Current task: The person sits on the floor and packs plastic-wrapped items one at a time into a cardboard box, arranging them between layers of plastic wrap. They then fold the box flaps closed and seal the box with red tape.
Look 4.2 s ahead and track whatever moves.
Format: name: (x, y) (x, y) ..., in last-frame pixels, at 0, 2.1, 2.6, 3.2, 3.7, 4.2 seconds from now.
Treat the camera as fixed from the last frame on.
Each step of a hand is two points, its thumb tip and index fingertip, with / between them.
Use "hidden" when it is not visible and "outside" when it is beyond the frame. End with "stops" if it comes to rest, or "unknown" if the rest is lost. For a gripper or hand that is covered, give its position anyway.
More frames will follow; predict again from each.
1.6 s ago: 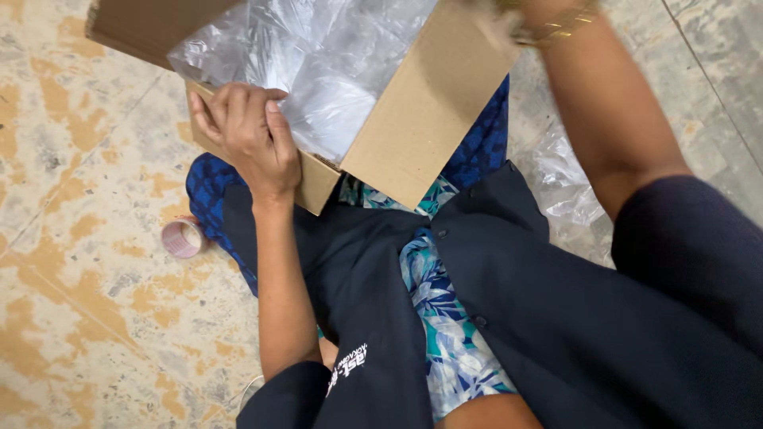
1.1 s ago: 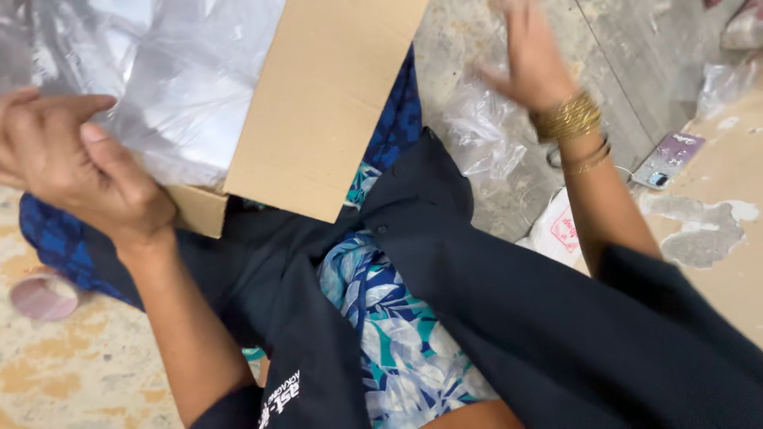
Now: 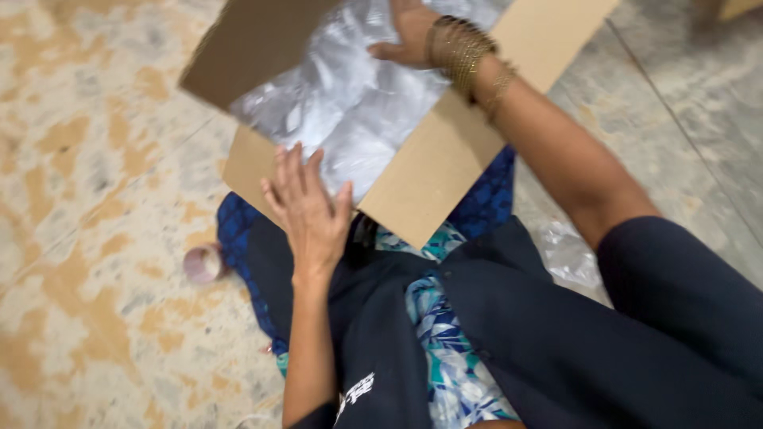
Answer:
open cardboard box: (376, 83) (293, 86) (287, 93) (323, 117) (315, 105) (319, 104)
left hand: (356, 181)/(313, 145) (332, 141)/(296, 119) (333, 140)/(295, 118) (280, 172)/(248, 161) (263, 172)/(227, 155) (278, 170)/(236, 137)

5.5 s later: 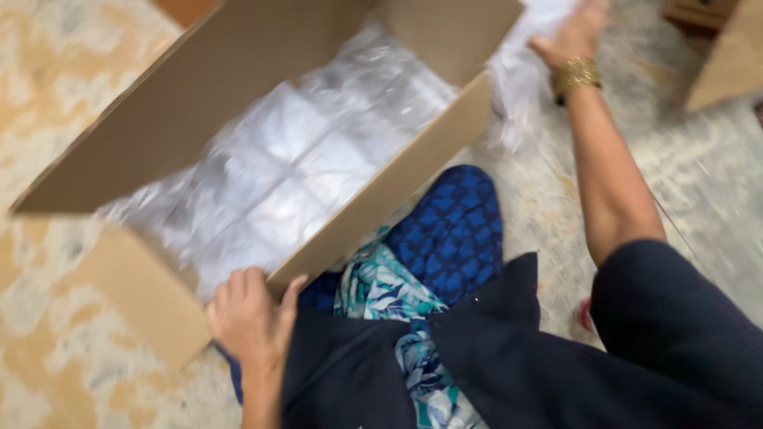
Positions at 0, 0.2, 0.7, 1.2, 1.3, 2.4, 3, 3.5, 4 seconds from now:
open cardboard box: (286, 149) (288, 156) (273, 170) (275, 162) (272, 161) (276, 169) (274, 167) (281, 198) (281, 198)
plastic-wrapped clear container: (548, 17) outside (339, 60) (334, 67) (334, 67) (334, 67) (334, 67) hidden hidden
plastic-wrapped clear container: hidden hidden (580, 104) (568, 104) (573, 101) (396, 77) (397, 86) hidden hidden
plastic-wrapped clear container: hidden (513, 144) (513, 144) (513, 144) (513, 144) (513, 144) (528, 119) (339, 150) (275, 211)
left hand: (302, 279)/(267, 285) (302, 269)/(274, 275) (316, 275)/(283, 280) (309, 283)/(274, 289) (310, 281)/(277, 289) (313, 272)/(276, 274) (310, 277)/(277, 280) (291, 266)/(250, 221) (282, 217)/(214, 134)
right hand: (520, 26)/outside outside (329, 95)/(336, 64) (546, 111)/(593, 57) (554, 90)/(615, 54) (327, 124)/(372, 41) (536, 109)/(595, 99) (379, 120)/(350, 80) (299, 232)/(289, 122)

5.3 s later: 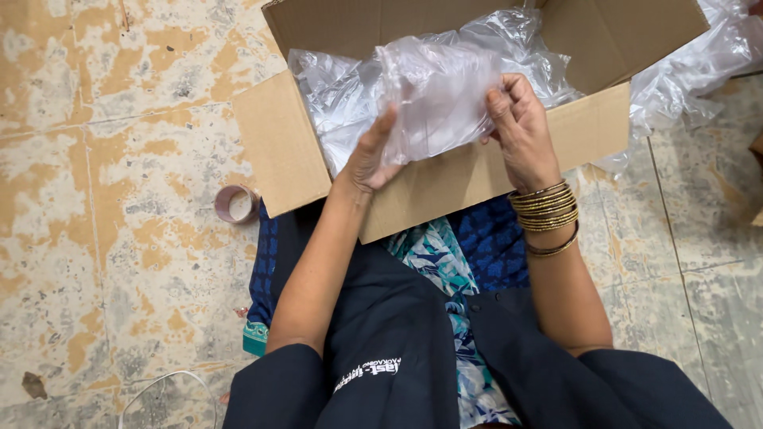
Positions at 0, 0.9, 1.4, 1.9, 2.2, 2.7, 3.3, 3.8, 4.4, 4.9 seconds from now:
open cardboard box: (459, 95) (459, 95) (459, 95) (459, 95) (459, 95) (459, 95) (459, 95) (436, 97) (432, 96) (440, 85)
plastic-wrapped clear container: (439, 98) (419, 113) (422, 112) (424, 112) (420, 114) (416, 116) (541, 36) (506, 56) (534, 33) (534, 33)
plastic-wrapped clear container: hidden hidden hidden hidden hidden hidden hidden hidden (647, 114) (628, 95)
left hand: (391, 110)/(424, 90) (406, 110)/(413, 68) (407, 107)/(414, 64) (407, 104)/(429, 98) (391, 105)/(414, 85) (394, 103)/(423, 90) (410, 139)/(392, 112) (373, 168)/(358, 158) (341, 169)/(331, 171) (335, 175)/(331, 177)
right hand: (492, 93)/(484, 88) (425, 161)/(462, 65) (423, 154)/(460, 69) (429, 149)/(466, 67) (424, 151)/(457, 71) (427, 150)/(453, 73) (535, 37)/outside (499, 52)/(545, 16) (481, 75)/(488, 63) (595, 96)/(647, 75)

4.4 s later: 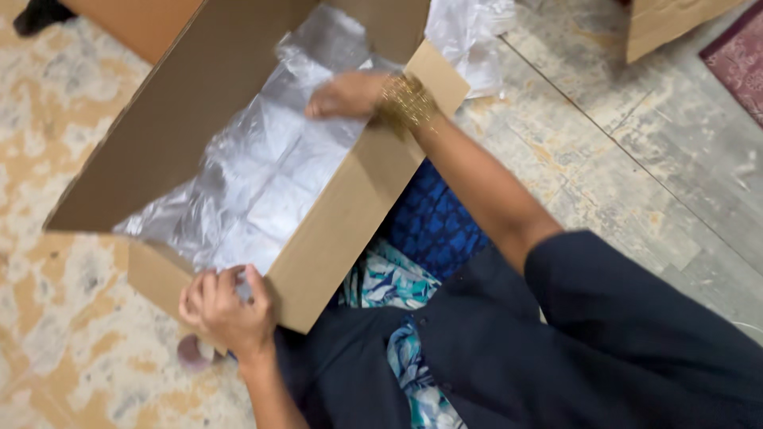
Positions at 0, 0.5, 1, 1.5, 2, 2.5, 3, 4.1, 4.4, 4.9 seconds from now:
open cardboard box: (274, 161) (278, 138) (274, 143) (255, 180) stops
plastic-wrapped clear container: (467, 42) (458, 20) (514, 9) (292, 164) (258, 167) (271, 196) (257, 193) (262, 181) (261, 182) (259, 188)
left hand: (251, 267)/(246, 273) (249, 277)/(249, 279) (253, 266)/(244, 264) (287, 188)/(211, 156) (220, 190)/(215, 153) (232, 206)/(233, 151) (230, 204)/(226, 153) (238, 212)/(235, 161) (270, 200)/(230, 156) (229, 208)/(222, 158)
right hand: (311, 106)/(314, 88) (434, 40)/outside (519, 57)/(555, 6) (324, 168)/(310, 130) (275, 161)/(259, 126) (253, 162)/(235, 144) (261, 207)/(238, 144) (286, 154)/(274, 121) (284, 221)/(258, 121) (278, 234)/(246, 140)

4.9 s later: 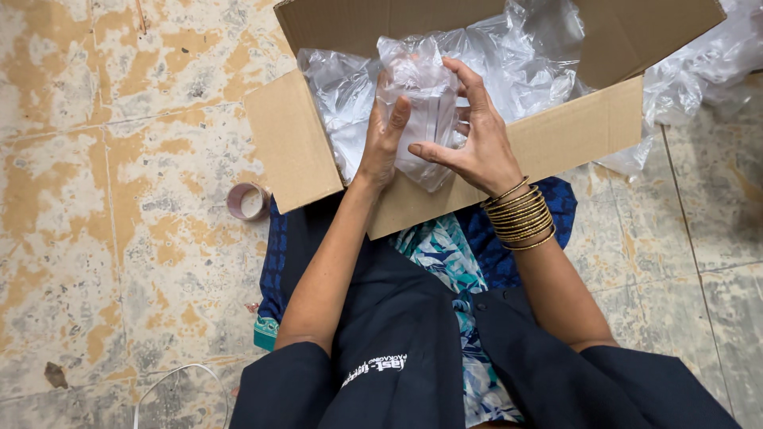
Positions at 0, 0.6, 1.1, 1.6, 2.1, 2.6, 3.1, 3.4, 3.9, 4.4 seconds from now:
open cardboard box: (467, 91) (467, 91) (467, 91) (467, 91) (454, 83) (441, 8) (430, 8) (426, 33) (443, 99) (443, 99)
plastic-wrapped clear container: (420, 107) (421, 110) (454, 87) (578, 67) (550, 79) (550, 6) (550, 6) (550, 6) hidden hidden
plastic-wrapped clear container: hidden hidden hidden hidden hidden hidden (615, 150) (618, 154) (616, 162) (360, 81)
left hand: (401, 104)/(406, 63) (394, 102)/(417, 72) (400, 110)/(408, 61) (352, 144)/(339, 121) (420, 189)/(397, 149) (387, 126)/(362, 110) (403, 128)/(377, 114) (429, 141)/(406, 140) (421, 195)/(420, 152) (345, 124)/(331, 82)
right hand: (412, 154)/(451, 60) (416, 152)/(447, 60) (461, 118)/(508, 38) (544, 96)/(590, 27) (492, 85)/(521, 94) unknown

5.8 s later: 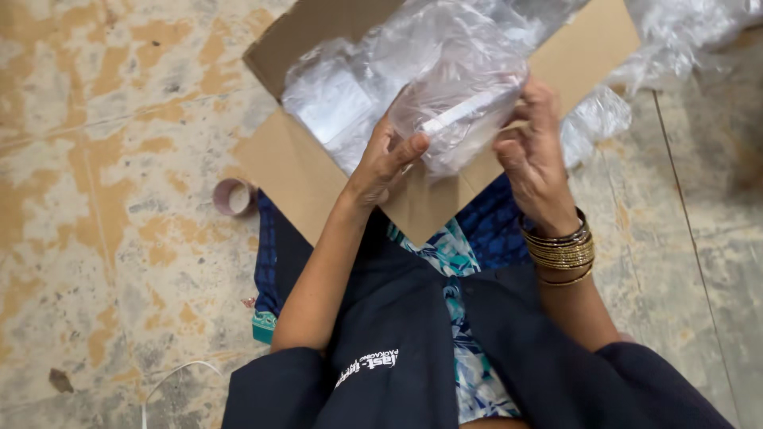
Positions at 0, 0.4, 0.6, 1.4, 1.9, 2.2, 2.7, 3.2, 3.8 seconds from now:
plastic-wrapped clear container: (463, 105) (453, 130) (451, 135) (445, 144) (439, 131) (432, 136) (421, 137) (359, 142) (382, 153)
left hand: (429, 146)/(425, 83) (410, 152)/(429, 79) (419, 147)/(427, 74) (441, 169)/(431, 82) (444, 158)/(423, 86) (414, 138)/(419, 88) (386, 141)/(400, 79) (340, 115)/(326, 74) (389, 122)/(371, 77)
right hand: (499, 136)/(511, 87) (507, 110)/(485, 118) (517, 111)/(481, 109) (497, 108)/(487, 104) (438, 176)/(480, 78) (435, 183)/(468, 91) (431, 174)/(461, 78) (360, 175)/(382, 103) (434, 171)/(441, 129)

